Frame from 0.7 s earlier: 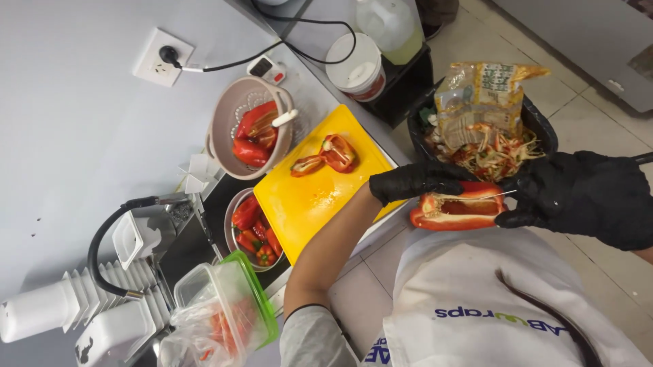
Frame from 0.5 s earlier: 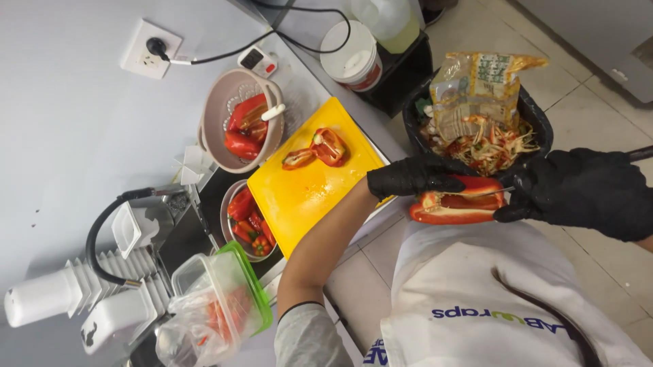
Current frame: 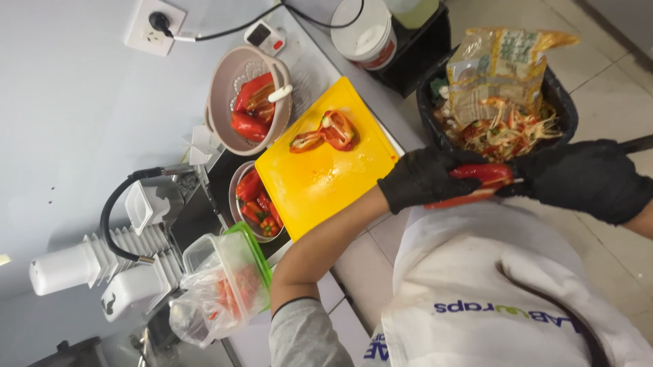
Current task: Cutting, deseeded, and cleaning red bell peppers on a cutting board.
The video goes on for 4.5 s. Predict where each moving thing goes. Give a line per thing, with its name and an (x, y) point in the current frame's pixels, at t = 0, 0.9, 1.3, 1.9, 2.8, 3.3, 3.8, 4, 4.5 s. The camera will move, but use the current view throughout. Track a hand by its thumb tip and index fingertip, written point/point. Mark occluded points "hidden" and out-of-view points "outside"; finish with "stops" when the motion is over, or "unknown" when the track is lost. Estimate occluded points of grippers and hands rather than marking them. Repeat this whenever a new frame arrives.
large halved red bell pepper: (475, 183) (437, 134) (452, 142) (459, 124) (448, 114) (459, 115) (469, 114) (474, 117) (462, 114)
kitchen knife: (517, 180) (584, 157) (588, 122) (566, 180) (474, 165) (478, 161) (484, 164) (491, 164) (483, 164)
left hand: (477, 185)/(481, 160) (433, 124)/(412, 82) (450, 140)/(445, 122) (457, 129)/(448, 111) (436, 111)/(424, 78) (451, 105)/(425, 74) (463, 106)/(436, 78) (466, 107)/(437, 79) (449, 105)/(438, 81)
right hand: (508, 197)/(527, 172) (491, 129)/(504, 138) (490, 135)/(509, 128) (491, 134)/(501, 143) (482, 170)/(486, 190) (484, 170)/(479, 187) (494, 191)/(490, 181) (497, 189)/(493, 184) (492, 192)/(492, 186)

